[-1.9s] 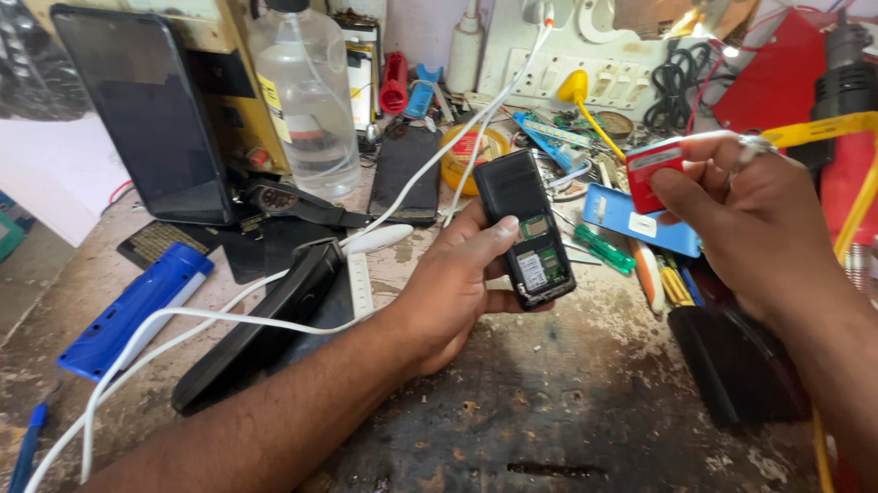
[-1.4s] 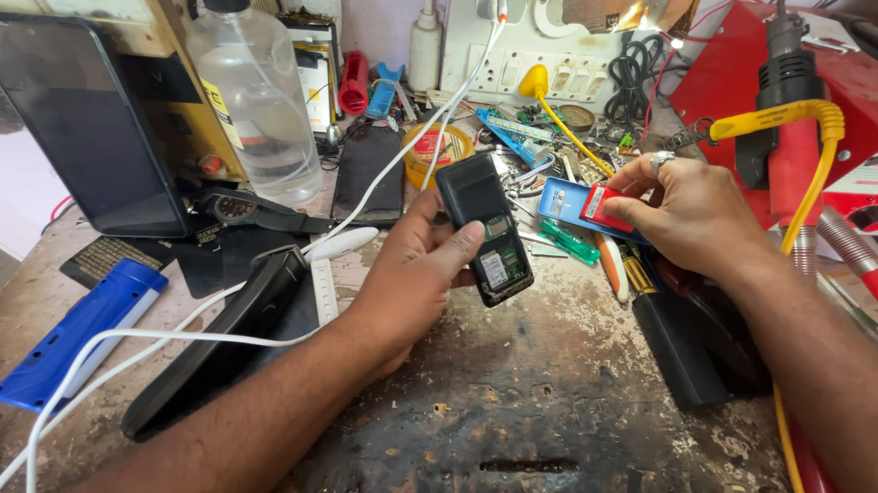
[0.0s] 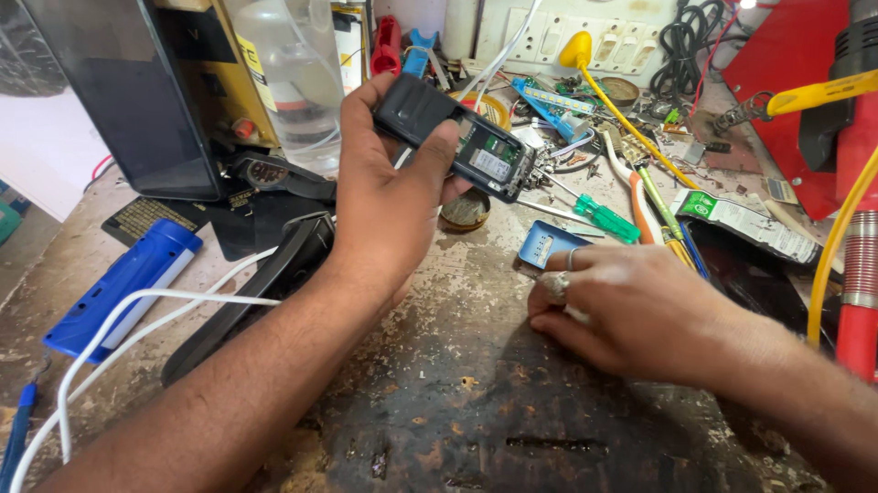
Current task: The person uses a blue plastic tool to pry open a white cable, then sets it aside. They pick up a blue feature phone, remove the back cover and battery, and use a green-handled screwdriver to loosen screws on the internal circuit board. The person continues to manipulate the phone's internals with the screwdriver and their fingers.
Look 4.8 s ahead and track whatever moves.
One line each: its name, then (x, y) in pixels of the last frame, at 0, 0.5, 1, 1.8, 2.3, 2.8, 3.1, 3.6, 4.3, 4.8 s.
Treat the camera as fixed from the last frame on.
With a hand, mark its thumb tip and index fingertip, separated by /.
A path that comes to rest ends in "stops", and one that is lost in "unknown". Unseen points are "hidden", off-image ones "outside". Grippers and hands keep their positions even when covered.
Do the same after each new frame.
black and blue feature phone: (453, 138) (468, 151) (472, 151) (514, 278) (503, 312) (499, 320) (496, 324) (493, 286) (486, 277) (488, 278)
blue phone back cover: (560, 252) (588, 268) stops
green precision screwdriver: (658, 203) (658, 203) (658, 203) (658, 203) (656, 202) (710, 151) (673, 196) (703, 173) (648, 189) (651, 188)
left hand: (449, 132)/(404, 85) (470, 151)/(410, 84) (477, 151)/(420, 97) (524, 259)/(499, 217) (502, 303)/(488, 275) (502, 316)/(488, 282) (500, 368)/(499, 289) (497, 330)/(500, 270) (495, 322)/(499, 251) (495, 324)/(496, 258)
right hand: (537, 332)/(542, 322) (518, 385)/(476, 356) (443, 387)/(433, 362) (652, 299)/(662, 289) (663, 199)/(674, 189) (716, 145)/(707, 152) (685, 193)/(704, 141) (695, 192)/(789, 59) (650, 212)/(713, 109) (647, 209)/(720, 112)

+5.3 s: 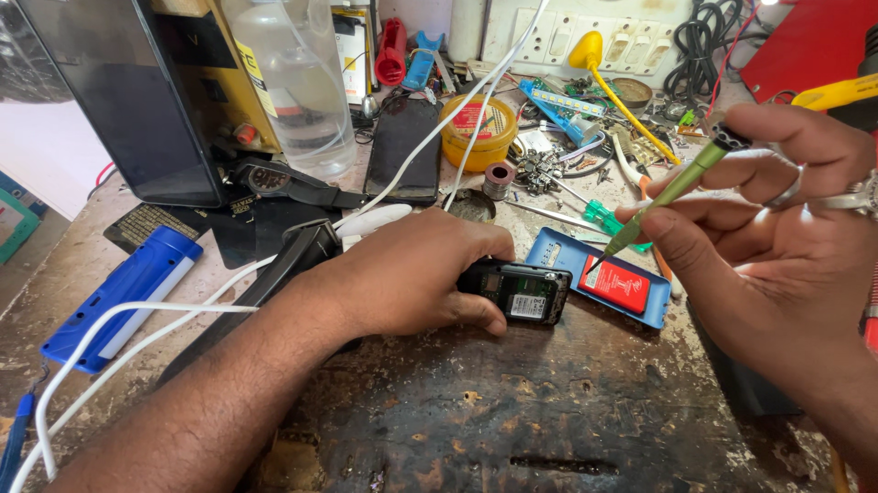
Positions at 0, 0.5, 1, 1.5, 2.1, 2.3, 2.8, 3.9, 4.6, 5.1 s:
black and blue feature phone: (499, 288) (497, 288) (491, 286) (495, 289) (493, 289) (484, 296) (491, 307) stops
green precision screwdriver: (665, 199) (665, 198) (621, 260) (669, 211) (666, 229) (663, 222) (628, 241) (608, 241) (580, 237) (582, 240)
left hand: (500, 337)/(498, 268) (502, 336)/(499, 268) (497, 331)/(491, 265) (496, 336)/(492, 272) (504, 335)/(530, 233) (498, 341)/(523, 266) (495, 347)/(519, 283) (502, 344)/(524, 295) (502, 341)/(523, 295) (504, 339)/(533, 292)
right hand: (662, 217)/(740, 117) (660, 224)/(739, 122) (625, 270)/(663, 189) (671, 219)/(751, 142) (664, 253)/(738, 168) (659, 240)/(735, 158) (628, 260)/(685, 189) (609, 261)/(659, 190) (585, 264)/(614, 185) (563, 278)/(609, 191)

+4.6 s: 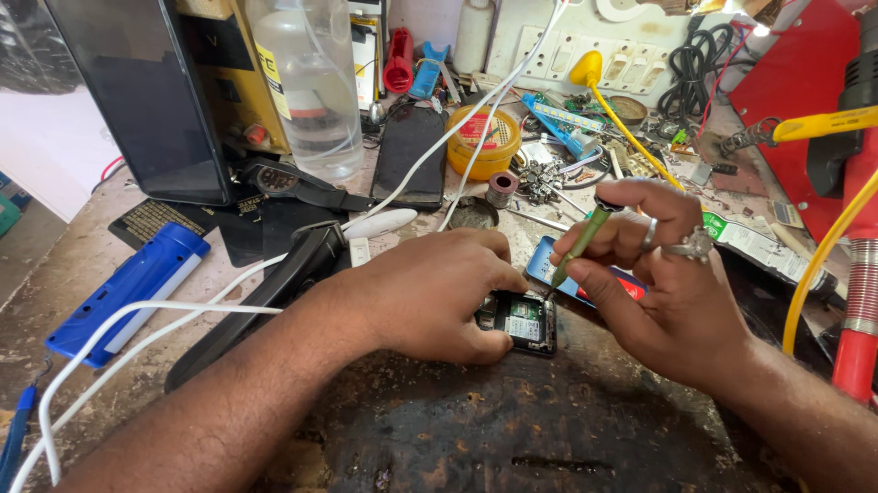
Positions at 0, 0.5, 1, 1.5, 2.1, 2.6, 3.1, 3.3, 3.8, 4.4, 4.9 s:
black and blue feature phone: (494, 315) (493, 315) (500, 316) (514, 318) (508, 288) (498, 288) (483, 281) (465, 279) (456, 288) (472, 303) (482, 315)
green precision screwdriver: (576, 248) (579, 251) (571, 252) (573, 230) (553, 211) (542, 219) (538, 213) (517, 212) (517, 232) (543, 237) (546, 260)
left hand: (498, 347)/(519, 302) (500, 345)/(528, 300) (512, 350)/(542, 293) (559, 294)/(536, 290) (535, 271)/(519, 256) (530, 274)/(516, 256) (508, 296)/(509, 270) (486, 331)/(504, 272) (481, 342)/(501, 281) (497, 361)/(508, 291) (498, 368)/(518, 300)
right hand: (580, 274)/(609, 200) (559, 287)/(605, 205) (568, 286)/(593, 213) (566, 260)/(590, 194) (535, 239)/(560, 164) (544, 235)/(548, 175) (521, 238)/(538, 162) (515, 230)/(532, 159) (518, 246)/(528, 171) (538, 271)/(547, 208) (550, 294)/(576, 212)

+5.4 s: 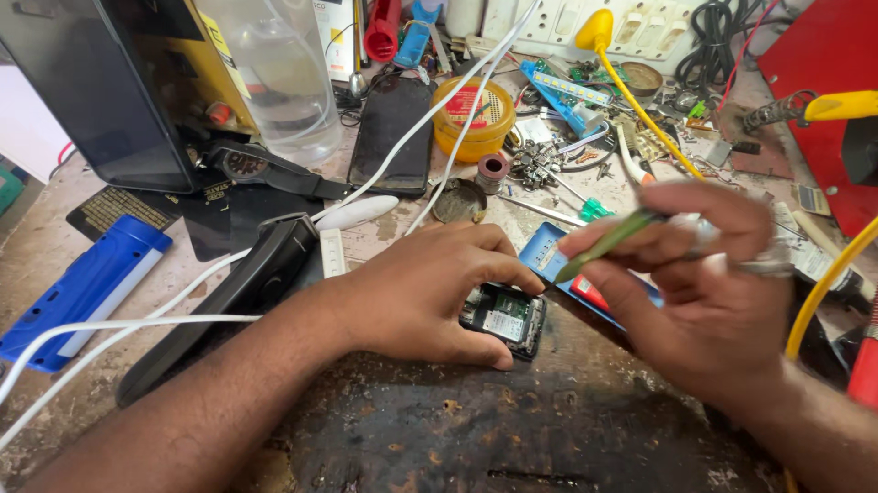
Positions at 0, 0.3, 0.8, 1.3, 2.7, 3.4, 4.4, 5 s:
black and blue feature phone: (481, 308) (485, 301) (489, 300) (493, 296) (493, 292) (492, 295) (480, 292) (485, 308)
green precision screwdriver: (599, 248) (607, 269) (596, 290) (585, 286) (611, 269) (581, 270) (579, 263) (665, 170)
left hand: (503, 369)/(534, 292) (513, 366)/(532, 280) (517, 365)/(537, 275) (521, 359)/(539, 272) (522, 350)/(545, 292) (523, 351)/(549, 296) (479, 332)/(490, 263) (489, 337)/(491, 274)
right hand: (597, 275)/(660, 193) (606, 295)/(667, 198) (579, 322)/(630, 233) (581, 313)/(623, 225) (587, 308)/(643, 220) (596, 307)/(630, 218) (585, 305)/(616, 201) (645, 205)/(739, 97)

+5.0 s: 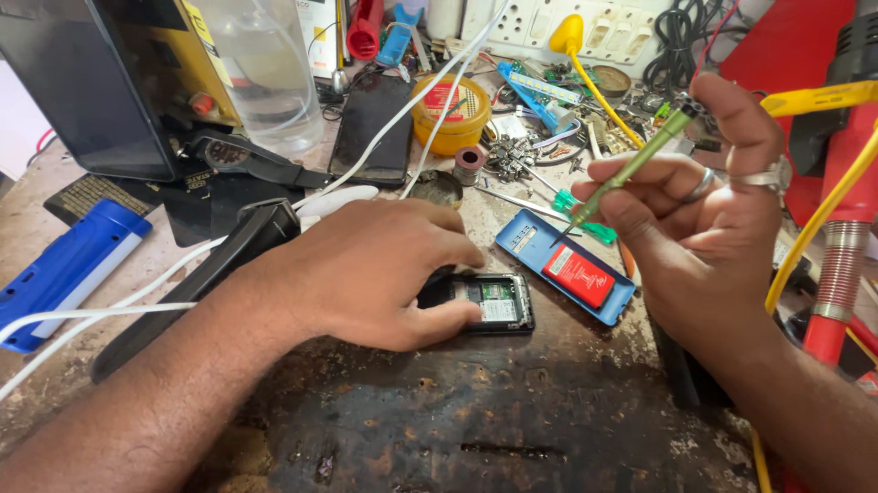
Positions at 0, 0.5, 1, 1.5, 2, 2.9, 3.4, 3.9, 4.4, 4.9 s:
black and blue feature phone: (462, 301) (447, 294) (442, 288) (471, 285) (480, 231) (503, 307) (506, 306) (513, 306) (508, 297) (506, 297)
green precision screwdriver: (631, 168) (565, 284) (537, 325) (590, 202) (605, 193) (598, 192) (590, 213) (594, 238) (551, 232) (556, 210)
left hand: (466, 328)/(469, 269) (446, 335)/(466, 263) (442, 326)/(457, 262) (465, 316)/(490, 263) (492, 203)/(482, 241) (494, 359)/(526, 240) (481, 346)/(498, 264) (490, 348)/(504, 264) (491, 341)/(519, 256) (488, 342)/(516, 264)
right hand: (613, 202)/(695, 100) (557, 303)/(536, 285) (534, 338)/(538, 321) (561, 208)/(580, 224) (568, 192)/(568, 195) (598, 208)/(643, 134) (591, 230)/(650, 161) (589, 252)/(656, 190) (544, 261)/(598, 190) (534, 258)/(591, 172)

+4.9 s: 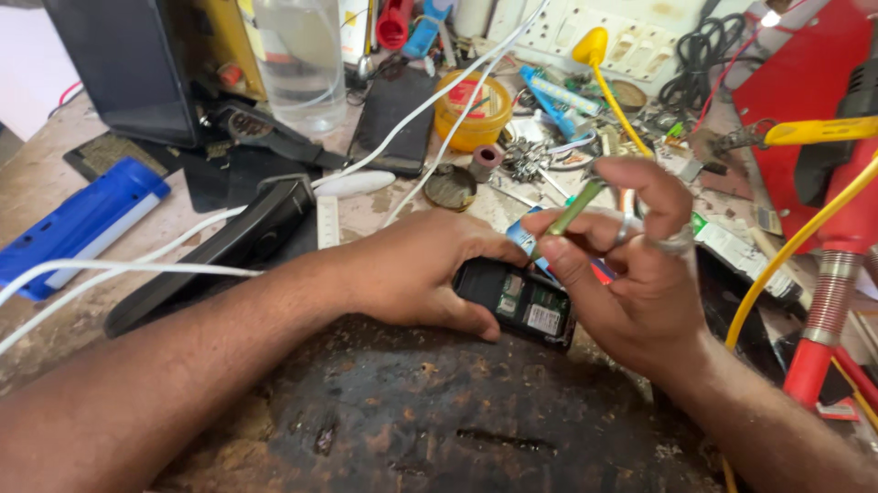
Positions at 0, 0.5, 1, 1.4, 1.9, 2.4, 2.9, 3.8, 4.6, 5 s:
black and blue feature phone: (509, 297) (514, 306) (514, 305) (515, 312) (517, 314) (516, 312) (517, 314) (512, 313) stops
green precision screwdriver: (568, 216) (595, 229) (580, 237) (565, 252) (590, 251) (585, 253) (578, 248) (567, 279) (562, 285) (558, 299)
left hand: (487, 339)/(521, 266) (496, 344)/(522, 269) (491, 347)/(518, 270) (493, 357)/(524, 278) (493, 360)/(527, 276) (494, 360)/(526, 277) (493, 362)/(529, 277) (492, 359)/(522, 280) (491, 353)/(518, 286) (492, 356)/(506, 323)
right hand: (541, 261)/(607, 182) (566, 257)/(632, 192) (571, 270)/(620, 203) (568, 278)/(612, 211) (579, 288)/(651, 221) (574, 294)/(641, 221) (565, 297)/(631, 211) (561, 313)/(621, 232) (551, 316)/(599, 247) (564, 330)/(610, 276)

